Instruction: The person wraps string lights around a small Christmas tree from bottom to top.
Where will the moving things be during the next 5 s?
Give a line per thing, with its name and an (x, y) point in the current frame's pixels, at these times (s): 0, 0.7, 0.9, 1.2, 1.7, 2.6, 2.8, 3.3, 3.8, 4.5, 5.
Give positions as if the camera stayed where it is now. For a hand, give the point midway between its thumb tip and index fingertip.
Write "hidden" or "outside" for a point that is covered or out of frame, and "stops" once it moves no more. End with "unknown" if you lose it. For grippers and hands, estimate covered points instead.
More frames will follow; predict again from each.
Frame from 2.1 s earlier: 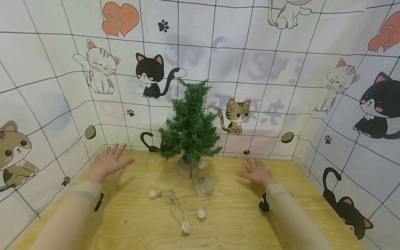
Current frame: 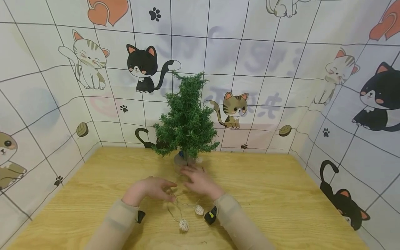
string lights with white woven balls: (177, 204) (179, 202) (178, 202) (177, 200) (169, 182) (176, 187) (177, 188) (195, 198) (186, 198) (163, 171) (160, 175)
left hand: (178, 193) (171, 199) (172, 195) (179, 185) (143, 157) (133, 161) (161, 162) (194, 186) (178, 193) (118, 173) unknown
right hand: (183, 177) (183, 180) (181, 182) (180, 182) (196, 177) (207, 167) (207, 166) (204, 165) (207, 162) (213, 161) (210, 164)

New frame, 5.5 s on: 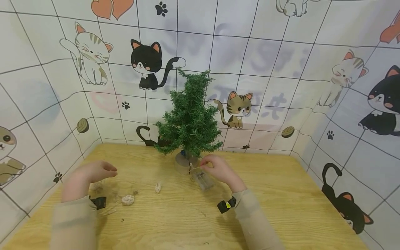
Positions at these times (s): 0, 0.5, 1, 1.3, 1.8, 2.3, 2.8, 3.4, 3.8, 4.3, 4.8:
string lights with white woven balls: (158, 186) (184, 172) (180, 161) (155, 189) (163, 195) (178, 177) (188, 172) (199, 164) (208, 167) (222, 169) (223, 170)
left hand: (123, 172) (182, 173) (180, 165) (182, 172) (172, 157) (154, 146) (147, 142) (142, 138) (156, 148) (178, 155) (184, 158)
right hand: (202, 167) (193, 171) (189, 172) (167, 182) (161, 194) (183, 190) (200, 184) (226, 178) (237, 167) (242, 168) (245, 169)

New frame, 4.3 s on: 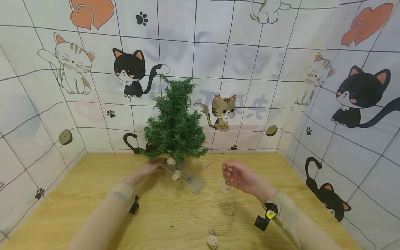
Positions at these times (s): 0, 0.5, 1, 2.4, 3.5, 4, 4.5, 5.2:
string lights with white woven balls: (209, 170) (210, 171) (214, 169) (193, 152) (182, 126) (183, 92) (184, 73) (180, 68)
left hand: (166, 160) (173, 162) (173, 170) (170, 161) (129, 117) (135, 100) (129, 89) (127, 81)
right hand: (228, 167) (231, 169) (236, 167) (227, 155) (230, 138) (244, 91) (243, 67) (234, 64)

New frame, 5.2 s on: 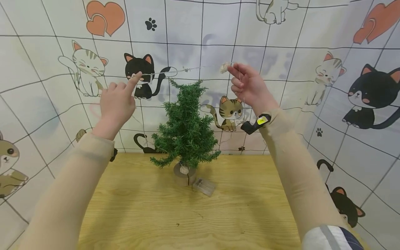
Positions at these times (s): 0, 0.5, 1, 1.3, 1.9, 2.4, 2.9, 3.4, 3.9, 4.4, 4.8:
string lights with white woven balls: (186, 70) (191, 77) (207, 97) (215, 104) (236, 120) (247, 125) (239, 141) (233, 164) (227, 175) (221, 182) (218, 181)
left hand: (136, 83) (146, 97) (154, 113) (162, 120) (164, 127) (163, 111) (222, 149) (233, 173) (228, 194) (221, 203) (217, 202)
right hand: (239, 65) (231, 69) (240, 85) (251, 92) (267, 108) (273, 119) (257, 132) (242, 148) (228, 176) (227, 172) (216, 163)

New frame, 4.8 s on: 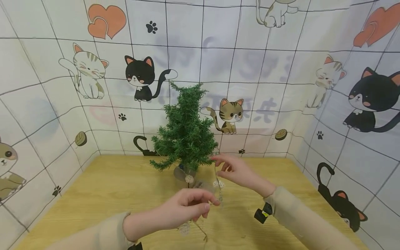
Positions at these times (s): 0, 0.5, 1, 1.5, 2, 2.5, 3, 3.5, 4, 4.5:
string lights with white woven balls: (218, 184) (219, 178) (218, 161) (204, 157) (194, 155) (192, 167) (190, 170) (186, 165) (190, 166) (189, 151)
left hand: (216, 205) (208, 203) (194, 192) (177, 186) (165, 178) (166, 182) (163, 180) (160, 170) (174, 169) (186, 135)
right hand: (216, 166) (222, 164) (232, 142) (224, 142) (210, 139) (206, 153) (205, 151) (194, 178) (155, 202) (171, 184)

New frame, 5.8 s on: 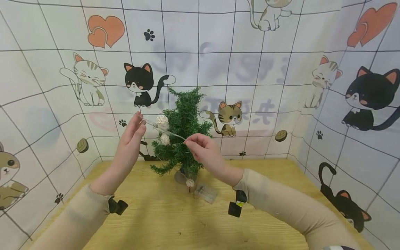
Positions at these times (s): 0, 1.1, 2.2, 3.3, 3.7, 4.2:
string lights with white woven balls: (164, 132) (163, 114) (161, 107) (211, 107) (218, 112) (216, 118)
left hand: (144, 117) (152, 106) (156, 99) (153, 104) (149, 103) (158, 100)
right hand: (189, 143) (208, 75) (190, 74) (222, 99) (232, 105) (238, 117)

